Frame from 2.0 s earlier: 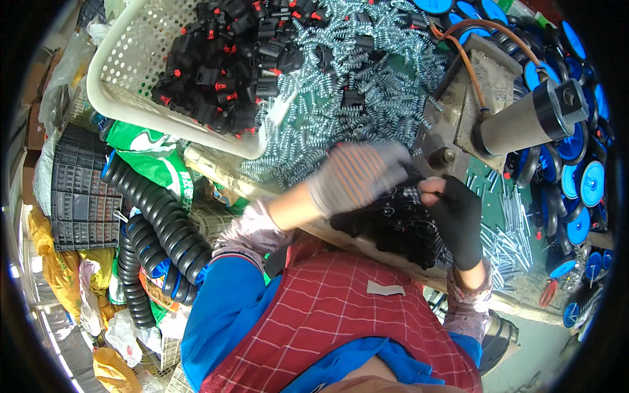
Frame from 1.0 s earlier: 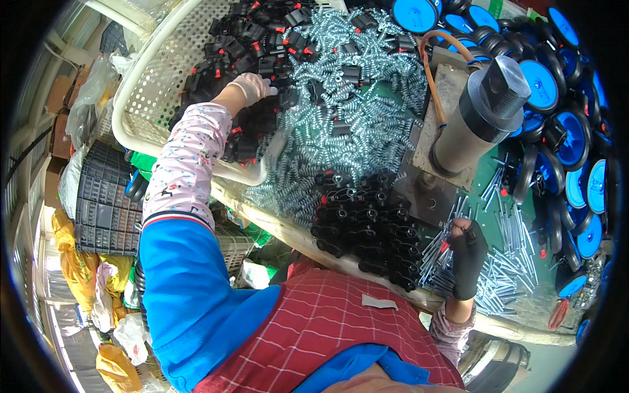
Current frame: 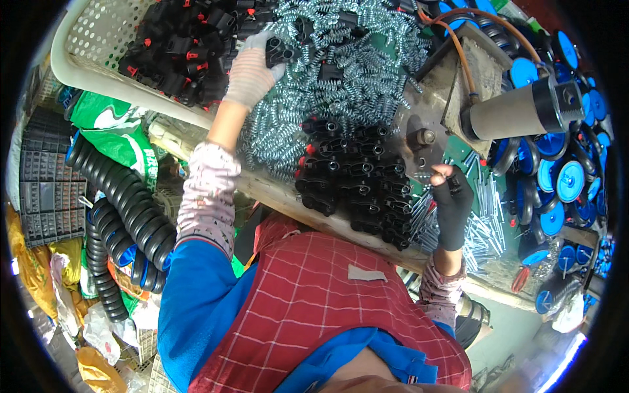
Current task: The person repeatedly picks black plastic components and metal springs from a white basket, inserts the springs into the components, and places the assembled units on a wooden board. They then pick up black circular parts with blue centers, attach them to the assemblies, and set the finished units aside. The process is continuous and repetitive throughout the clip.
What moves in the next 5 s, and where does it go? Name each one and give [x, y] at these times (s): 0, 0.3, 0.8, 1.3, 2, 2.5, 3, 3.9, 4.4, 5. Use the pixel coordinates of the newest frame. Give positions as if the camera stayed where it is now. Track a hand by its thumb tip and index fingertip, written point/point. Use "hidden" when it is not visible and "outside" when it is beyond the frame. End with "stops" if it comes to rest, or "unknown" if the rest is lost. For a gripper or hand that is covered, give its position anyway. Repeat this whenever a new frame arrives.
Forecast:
pair of black plastic housings: [280, 52] [301, 92] [287, 112] [262, 126] [276, 144] [285, 156] [285, 156] hidden hidden hidden
black plastic housing with red tab: hidden hidden hidden hidden hidden hidden hidden [304, 126] [278, 152] [284, 135]
silver coil springs: [425, 176] [370, 106] [326, 94] hidden hidden hidden hidden hidden hidden hidden
silver coil springs: hidden hidden hidden hidden hidden [363, 130] [440, 196] [345, 121] [295, 146] hidden
left hand: [283, 64]/[274, 32] [304, 107]/[299, 67] [290, 127]/[276, 91] [270, 147]/[250, 110] [300, 183]/[287, 148] [242, 60]/[243, 43] [202, 53]/[201, 41] [298, 143]/[290, 109] [276, 165]/[263, 135] [254, 92]/[251, 75]
right hand: [433, 176]/[434, 168] [362, 118]/[364, 102] [326, 103]/[316, 84] [270, 115]/[257, 93] [310, 111]/[310, 94] [363, 137]/[363, 122] [434, 201]/[435, 195] [345, 139]/[347, 124] [305, 153]/[289, 138] [293, 105]/[287, 87]

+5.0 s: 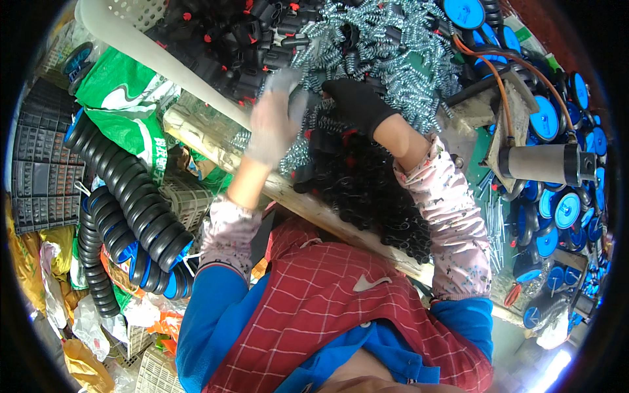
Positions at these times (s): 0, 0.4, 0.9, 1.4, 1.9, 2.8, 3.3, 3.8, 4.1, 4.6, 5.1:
black plastic housing with red tab: hidden hidden [355, 103] [352, 145] [350, 118] [351, 120] hidden hidden hidden hidden hidden
black plastic housing with red tab: hidden hidden hidden hidden hidden hidden [393, 121] [394, 118] [407, 135] hidden hidden
handful of silver coil springs: hidden hidden [390, 84] [389, 113] [410, 120] [427, 131] [430, 129] [436, 128] [438, 148] [451, 193] [466, 202]
left hand: [299, 94]/[298, 76] [298, 47]/[295, 30] [342, 95]/[344, 80] [330, 114]/[367, 123] [358, 107]/[361, 101] [282, 52]/[286, 31] [388, 130]/[401, 100] [391, 130]/[397, 111] [416, 152]/[419, 127] [428, 147]/[427, 133] [388, 34]/[385, 29]
right hand: [328, 112]/[324, 92] [361, 94]/[361, 78] [392, 88]/[390, 75] [379, 128]/[376, 105] [404, 129]/[406, 115] [423, 139]/[420, 127] [425, 135]/[421, 122] [424, 138]/[427, 118] [435, 155]/[434, 140] [451, 198]/[452, 190] [469, 207]/[466, 199]

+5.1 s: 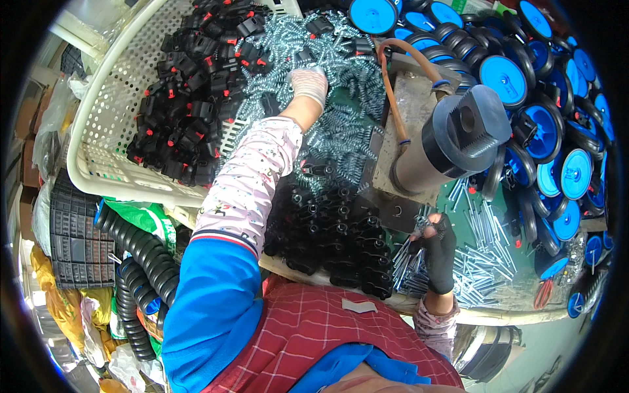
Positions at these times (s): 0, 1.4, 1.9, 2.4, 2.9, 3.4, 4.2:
bunch of black plastic housings: hidden [303, 77] [329, 240] [331, 241] [345, 236] [346, 241] [344, 249]
handful of silver coil springs: [425, 222] [427, 218] [358, 228] [358, 242] [359, 230] [364, 230] hidden
left hand: [314, 80]/[312, 76] [307, 95]/[300, 74] [326, 252]/[329, 224] [338, 257]/[324, 225] [352, 257]/[340, 219] [349, 262]/[340, 219] [350, 264]/[342, 222]
right hand: [428, 227]/[426, 219] [424, 222]/[426, 212] [358, 239]/[358, 222] [356, 253]/[361, 235] [353, 241]/[360, 225] [361, 234]/[366, 222] [351, 250]/[348, 239]

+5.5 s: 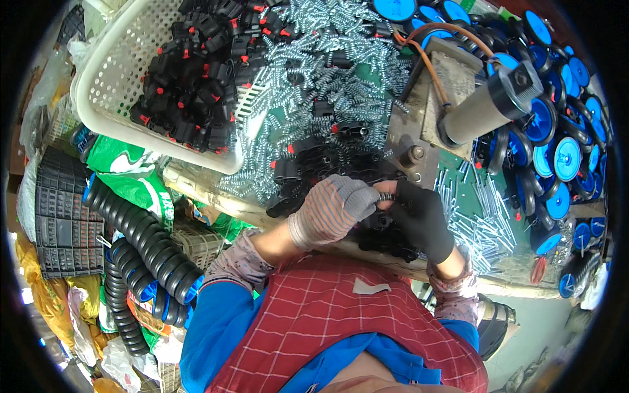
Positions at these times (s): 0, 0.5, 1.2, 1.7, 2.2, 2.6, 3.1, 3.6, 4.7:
black plastic housings with red tabs: hidden hidden hidden hidden [356, 96] [292, 87] [293, 76] [300, 68] [272, 142]
handful of silver coil springs: [386, 196] [439, 202] [430, 197] [428, 190] [428, 188] [425, 188] [425, 189] [431, 187] [285, 120]
left hand: [369, 210]/[376, 197] [354, 76]/[358, 65] [330, 51]/[334, 33] [339, 49]/[330, 48] [357, 105]/[346, 81] [298, 85]/[294, 86] [297, 79]/[290, 75] [308, 76]/[294, 69] [281, 162]/[267, 140]
right hand: [382, 208]/[378, 190] [434, 206]/[430, 200] [427, 203]/[427, 197] [427, 198]/[426, 192] [427, 194]/[426, 188] [426, 196]/[425, 189] [425, 197]/[425, 189] [431, 194]/[429, 188] [285, 130]/[282, 120]

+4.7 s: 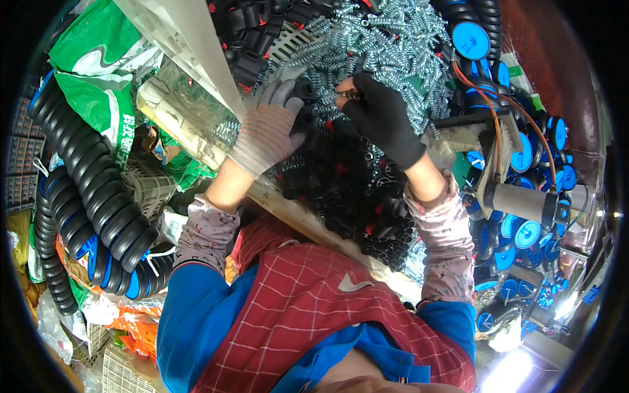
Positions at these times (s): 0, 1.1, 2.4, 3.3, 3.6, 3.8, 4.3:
pair of black plastic housings: hidden hidden [295, 90] [326, 198] [290, 155] [291, 152] [308, 157]
left hand: [301, 130]/[297, 98] [309, 112]/[298, 74] [289, 104]/[283, 87] [315, 219]/[338, 169] [301, 190]/[298, 146] [297, 178]/[291, 137] [310, 183]/[302, 144]
right hand: [343, 105]/[343, 92] [319, 99]/[300, 81] [250, 17]/[244, 6] [340, 123]/[326, 116] [312, 63]/[301, 56] [326, 65]/[318, 54] [508, 166]/[519, 157]

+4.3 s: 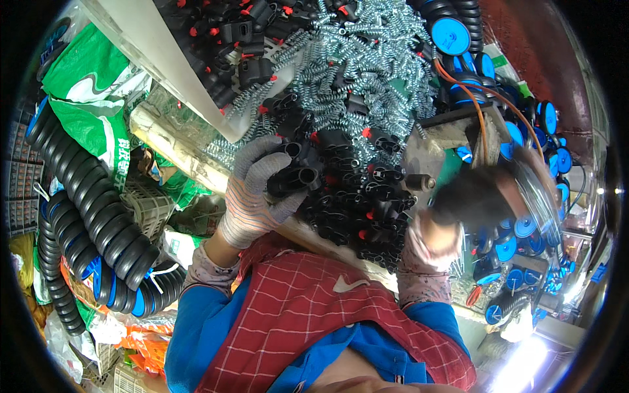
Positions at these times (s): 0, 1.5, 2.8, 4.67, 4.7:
pair of black plastic housings: [294, 169] [305, 169] [294, 147] hidden hidden
silver coil spring: hidden [315, 145] [290, 131] hidden hidden
left hand: [299, 194]/[286, 158] [310, 183]/[303, 147] [297, 172]/[289, 143] outside outside
right hand: [494, 158]/[503, 147] [323, 136]/[313, 121] [336, 111]/[332, 100] [421, 221]/[419, 220] [421, 222]/[420, 220]

